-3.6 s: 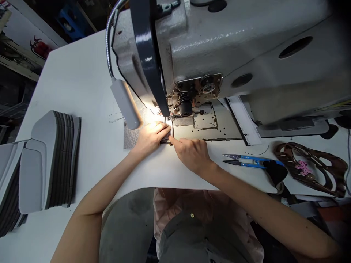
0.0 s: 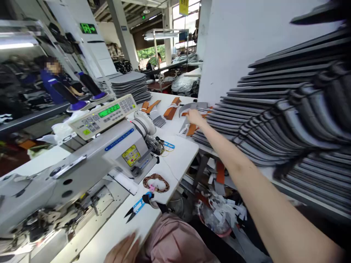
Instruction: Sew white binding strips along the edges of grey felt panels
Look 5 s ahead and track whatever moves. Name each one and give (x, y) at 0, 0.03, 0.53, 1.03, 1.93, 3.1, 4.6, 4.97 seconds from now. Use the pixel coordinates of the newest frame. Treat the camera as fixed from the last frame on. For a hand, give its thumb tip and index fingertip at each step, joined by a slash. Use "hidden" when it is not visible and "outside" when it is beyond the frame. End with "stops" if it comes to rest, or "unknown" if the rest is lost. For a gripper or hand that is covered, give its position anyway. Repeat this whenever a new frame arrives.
orange leather strip: (193, 126) (191, 125) hidden hidden hidden (72, 249) outside outside
blue thread snips with black strap: (137, 207) (137, 207) (137, 207) (137, 207) (137, 207) (137, 207) (137, 217) (114, 211)

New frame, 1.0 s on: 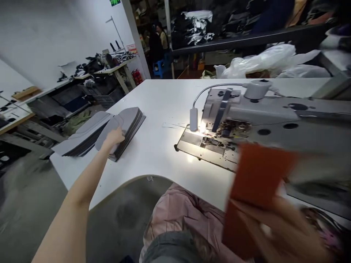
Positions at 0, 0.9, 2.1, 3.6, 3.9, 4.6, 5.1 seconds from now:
grey felt panel: (118, 128) (170, 169) (178, 168) (155, 150) stops
orange leather strip: hidden hidden (197, 146) (167, 164) stops
blue thread snips with black strap: (266, 200) (266, 200) (266, 200) (259, 202) (236, 165) (234, 158) (238, 151)
left hand: (123, 136)/(120, 132) (183, 139)/(183, 139) (195, 138)/(192, 138) (206, 156)/(211, 150) (207, 155)/(209, 150) (200, 156)/(204, 159) (202, 147)/(204, 148)

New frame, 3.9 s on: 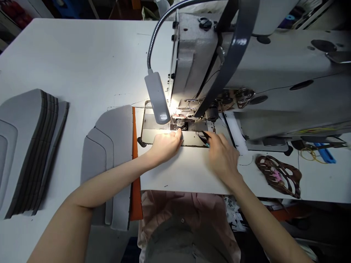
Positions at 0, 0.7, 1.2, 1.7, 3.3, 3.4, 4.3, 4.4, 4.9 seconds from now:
blue thread snips with black strap: (208, 140) (206, 133) (209, 124) stops
empty metal bobbin: hidden hidden (181, 125) (190, 143) hidden hidden outside outside outside
left hand: (180, 140)/(179, 131) (173, 144)/(177, 145) (172, 133)/(175, 133) (181, 137)/(187, 130) unknown
right hand: (213, 141)/(205, 134) (186, 126)/(188, 123) (179, 122)/(179, 123) (190, 142)/(189, 142) unknown

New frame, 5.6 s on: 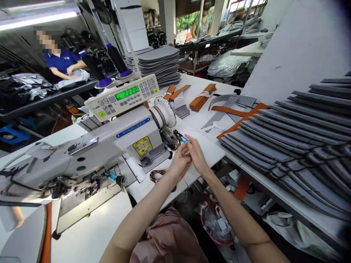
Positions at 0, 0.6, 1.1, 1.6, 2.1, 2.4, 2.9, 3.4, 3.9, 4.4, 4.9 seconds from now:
blue thread snips: (184, 140) (184, 140) (184, 140) (184, 140) (184, 140) (184, 140) (184, 140) (184, 140) (184, 140) (184, 140) (194, 132)
bobbin wound with black thread: (185, 149) (212, 218) hidden hidden hidden hidden hidden hidden hidden hidden hidden
left hand: (194, 159)/(189, 144) (222, 231)/(231, 237) (190, 169)/(194, 176) (189, 164)/(192, 166) (190, 156)/(189, 160) (188, 156)/(186, 161) (192, 176)/(195, 180) (194, 180)/(196, 183) (193, 181)/(194, 183) (192, 185)/(195, 190) (199, 205)/(199, 210)
right hand: (189, 142)/(185, 134) (179, 134)/(178, 135) (178, 130)/(179, 133) (176, 130)/(178, 133) (177, 133)/(179, 135) (178, 133)/(180, 135) (177, 128)/(178, 128) unknown

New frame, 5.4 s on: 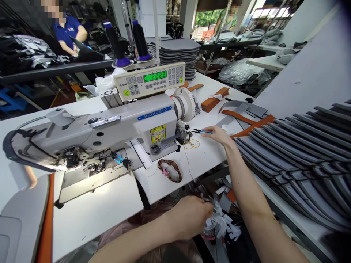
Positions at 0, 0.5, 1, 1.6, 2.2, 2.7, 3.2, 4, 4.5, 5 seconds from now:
grey felt panel: (25, 218) (25, 218) (25, 218) (25, 218) (25, 218) (25, 218) outside outside outside outside
orange leather strip: (49, 219) (49, 219) (49, 219) (49, 219) (49, 219) (49, 219) (9, 251) outside (58, 233) hidden
blue thread snips with black strap: (118, 159) (118, 159) (118, 159) (118, 159) (118, 159) (118, 159) (124, 161) (88, 197) hidden hidden
blue thread snips: (205, 131) (204, 141) stops
bobbin wound with black thread: hidden (140, 205) (96, 199) (100, 171) (102, 169) (101, 169) (100, 169) hidden hidden hidden
left hand: (208, 215)/(207, 218) (140, 209)/(148, 203) (92, 191)/(94, 199) (89, 181)/(95, 173) (91, 177)/(99, 171) (97, 179)/(105, 174) (56, 176)/(58, 184) outside (34, 187)/(34, 183) unknown
right hand: (198, 134)/(199, 134) (142, 215)/(134, 197) (97, 199)/(97, 196) (101, 168)/(107, 172) (105, 168)/(106, 168) (105, 183)/(104, 186) (125, 165)/(123, 153) (79, 200)/(78, 190) unknown

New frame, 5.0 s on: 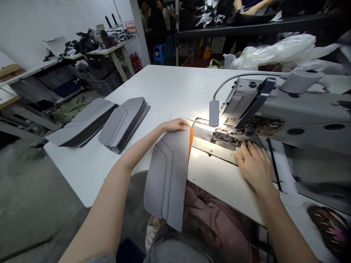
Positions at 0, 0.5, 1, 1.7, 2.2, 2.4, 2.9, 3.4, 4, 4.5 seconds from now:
grey felt panel: (167, 163) (178, 179) (181, 172) (192, 168) (191, 171) (192, 172) (191, 173) (188, 174) (192, 171) (192, 167)
orange leather strip: hidden hidden hidden hidden (207, 193) (206, 189) (207, 188) (208, 183) (210, 184) (210, 180)
white binding strip: (282, 168) (282, 168) (282, 168) (282, 168) (282, 168) (282, 168) (287, 164) (206, 178) (203, 181) (204, 174)
right hand: (235, 151)/(240, 141) (198, 169)/(201, 154) (198, 171)/(198, 156) (208, 170)/(206, 155) (208, 169)/(206, 155) (208, 169)/(206, 156) (299, 183)/(289, 182) (203, 204)/(198, 197) (203, 203)/(203, 202) (202, 201)/(204, 182)

